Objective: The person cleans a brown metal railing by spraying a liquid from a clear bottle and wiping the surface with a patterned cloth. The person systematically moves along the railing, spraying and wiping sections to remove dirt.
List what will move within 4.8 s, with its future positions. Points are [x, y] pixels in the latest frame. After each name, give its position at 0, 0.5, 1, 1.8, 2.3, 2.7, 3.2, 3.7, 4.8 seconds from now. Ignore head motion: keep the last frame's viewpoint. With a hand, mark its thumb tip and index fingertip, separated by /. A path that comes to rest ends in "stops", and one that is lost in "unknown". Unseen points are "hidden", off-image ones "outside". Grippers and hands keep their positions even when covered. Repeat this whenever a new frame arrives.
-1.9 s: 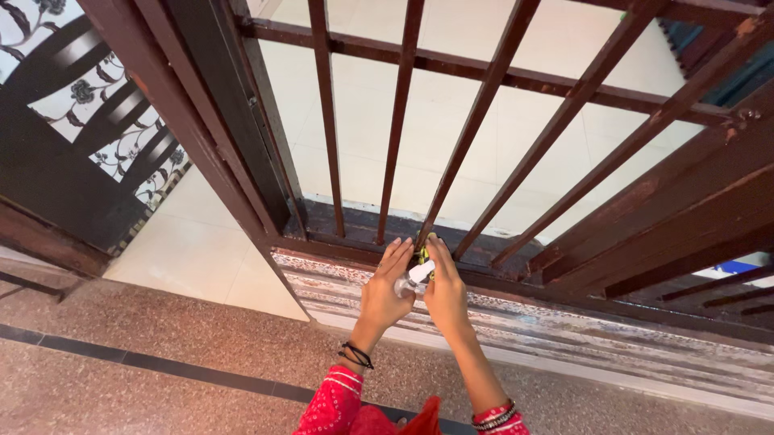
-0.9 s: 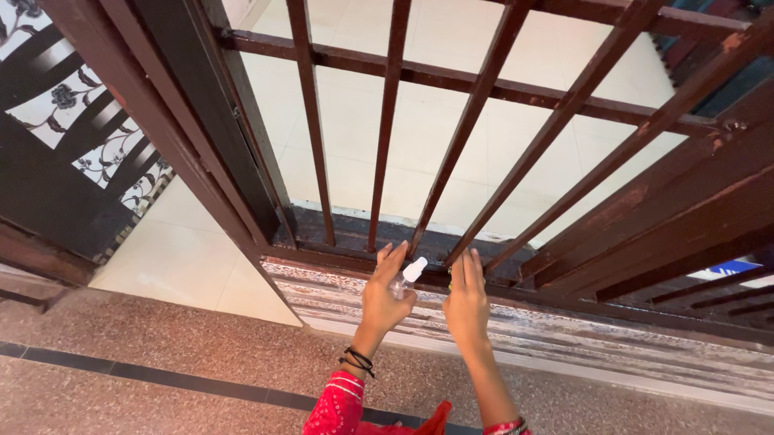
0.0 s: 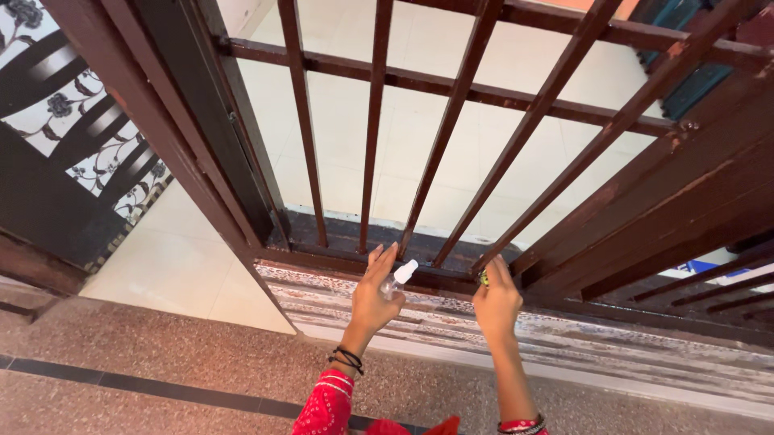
yellow and black patterned cloth: [485, 278] [483, 281] [516, 269] [496, 252] [482, 272] [500, 189] [455, 241] [438, 265] [409, 233]
right hand: [488, 283]/[487, 256] [487, 287]/[484, 253] [517, 269]/[529, 244] [491, 244]/[507, 226] [476, 271]/[499, 255] [492, 190]/[523, 158] [449, 235]/[461, 218] [436, 277]/[450, 252] [409, 232]/[411, 216]

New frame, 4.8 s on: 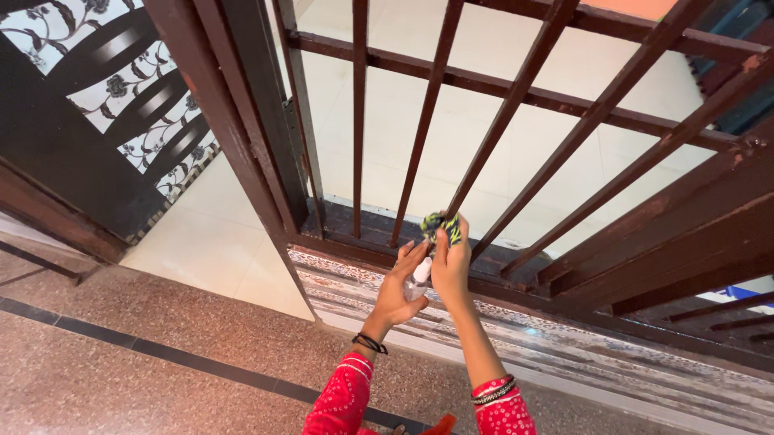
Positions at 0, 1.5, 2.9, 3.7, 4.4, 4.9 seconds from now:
clear spray bottle with white nozzle: [418, 279] [367, 272] [392, 302] [395, 307] [340, 249] [335, 246]
yellow and black patterned cloth: [441, 230] [400, 230] [413, 310] [417, 311] [388, 247] [357, 216]
left hand: [423, 298]/[427, 246] [379, 277]/[379, 246] [370, 348]/[327, 286] [354, 341]/[317, 288] [339, 245]/[336, 225] [344, 254]/[333, 218]
right hand: [442, 230]/[445, 213] [398, 233]/[405, 214] [387, 322]/[404, 286] [390, 328]/[405, 290] [395, 264]/[399, 228] [365, 225]/[348, 206]

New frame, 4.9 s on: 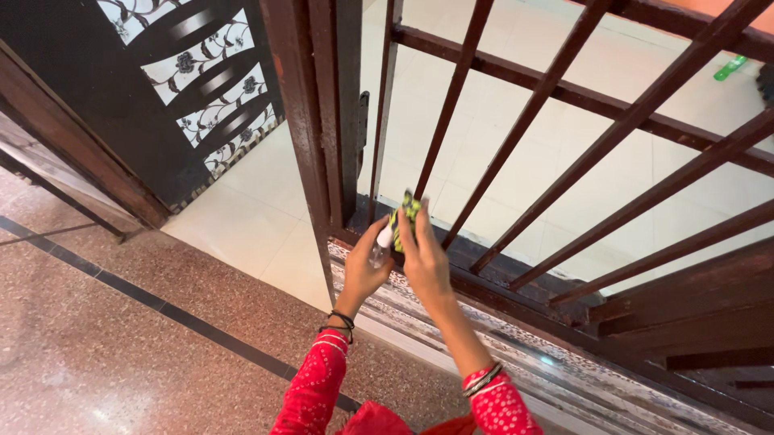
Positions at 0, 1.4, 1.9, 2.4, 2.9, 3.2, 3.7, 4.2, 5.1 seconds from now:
yellow and black patterned cloth: [408, 220] [413, 241] [451, 262] [444, 262] [443, 273] [481, 280] [475, 282] [479, 293] [517, 287]
left hand: [387, 256]/[384, 219] [389, 261]/[389, 236] stops
right hand: [414, 230]/[401, 209] [415, 254]/[423, 231] [451, 288]/[459, 258] [449, 280]/[461, 248] [451, 293]/[456, 261] [486, 296]/[498, 268] [482, 293]/[493, 264] [484, 315]/[492, 284] [520, 299]/[531, 273]

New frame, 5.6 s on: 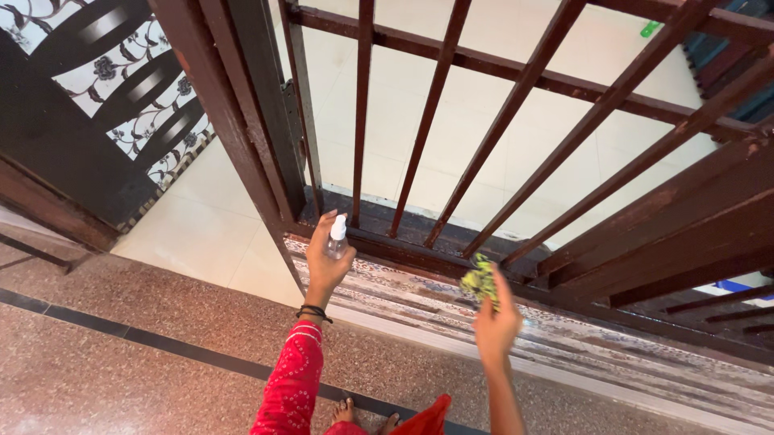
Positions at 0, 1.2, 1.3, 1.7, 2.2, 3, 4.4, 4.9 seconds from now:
clear spray bottle with white nozzle: [336, 239] [411, 263] stops
yellow and black patterned cloth: [481, 282] [510, 254] [511, 261] [620, 232] [560, 216] [572, 237] [473, 259] [474, 260]
left hand: [348, 245]/[341, 218] [411, 268]/[422, 242] [412, 267]/[422, 241] [410, 272]/[418, 239] [410, 273]/[419, 246] [412, 275]/[421, 241] [416, 275]/[422, 249] [415, 275]/[422, 252]
right hand: [491, 294]/[498, 264] [513, 267]/[522, 242] [510, 271]/[523, 247] [625, 250]/[660, 216] [552, 227]/[573, 201] [561, 244]/[595, 225] [476, 263]/[483, 243] [477, 260]/[487, 237]

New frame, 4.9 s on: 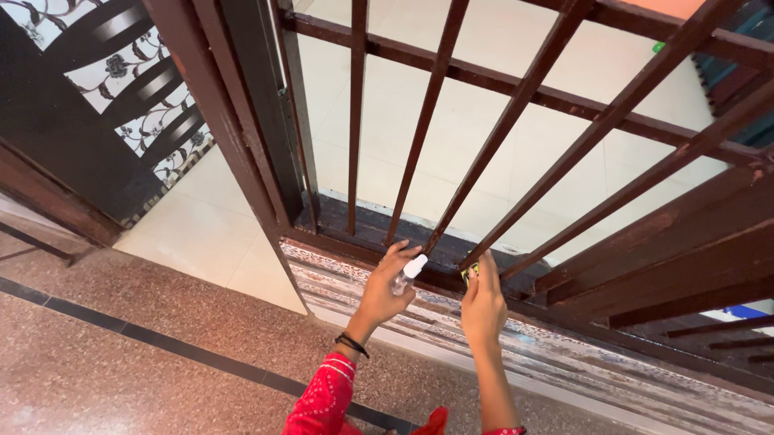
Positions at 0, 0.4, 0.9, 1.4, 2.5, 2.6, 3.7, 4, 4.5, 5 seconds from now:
clear spray bottle with white nozzle: [406, 275] [403, 279] [413, 305] [424, 319] [464, 336] [460, 331] [457, 332] [444, 324] [358, 269] [392, 290]
yellow and black patterned cloth: [470, 273] [466, 272] [446, 308] [417, 298] [408, 254] [407, 253] [410, 249] [408, 248] [415, 242] [417, 242]
left hand: [410, 287]/[417, 264] [409, 286]/[414, 266] [422, 319]/[434, 284] [438, 345]/[406, 276] [406, 273]/[415, 245] [405, 274]/[416, 245] [411, 261]/[417, 234] [400, 262]/[413, 234] [414, 269]/[416, 238] [416, 272]/[417, 238]
right hand: [473, 273]/[484, 251] [472, 272]/[478, 250] [453, 311]/[458, 296] [429, 342]/[443, 309] [455, 320]/[498, 286] [456, 317]/[492, 285] [443, 318]/[471, 287] [430, 311]/[452, 282] [406, 251]/[411, 237] [379, 292]/[395, 265]

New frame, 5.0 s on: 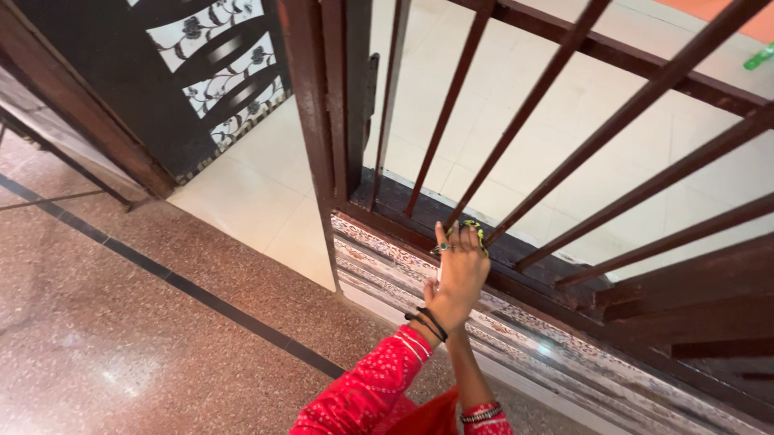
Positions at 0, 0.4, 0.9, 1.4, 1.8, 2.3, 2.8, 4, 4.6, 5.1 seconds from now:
clear spray bottle with white nozzle: [437, 282] [524, 344] [555, 310] [553, 322] [568, 334] [561, 331] [555, 327] [551, 323] [561, 335] [566, 335]
yellow and black patterned cloth: [469, 237] [421, 258] [405, 231] [520, 284] [538, 284] [467, 254] [400, 211] [410, 204] [523, 270] [545, 269]
left hand: [464, 268]/[470, 233] [411, 270]/[428, 253] [410, 246]/[409, 225] [519, 316]/[535, 280] [546, 347]/[558, 303] [491, 285]/[468, 257] [419, 228]/[404, 210] [420, 230]/[414, 216] [527, 306]/[530, 275] [550, 324]/[556, 290]
right hand: [423, 282]/[441, 258] [511, 322]/[563, 310] [547, 286]/[584, 275] [539, 304]/[568, 273] [551, 313]/[565, 287] [546, 302]/[567, 285] [547, 301]/[568, 287] [547, 296]/[570, 286] [551, 305]/[566, 284] [557, 304]/[568, 284]

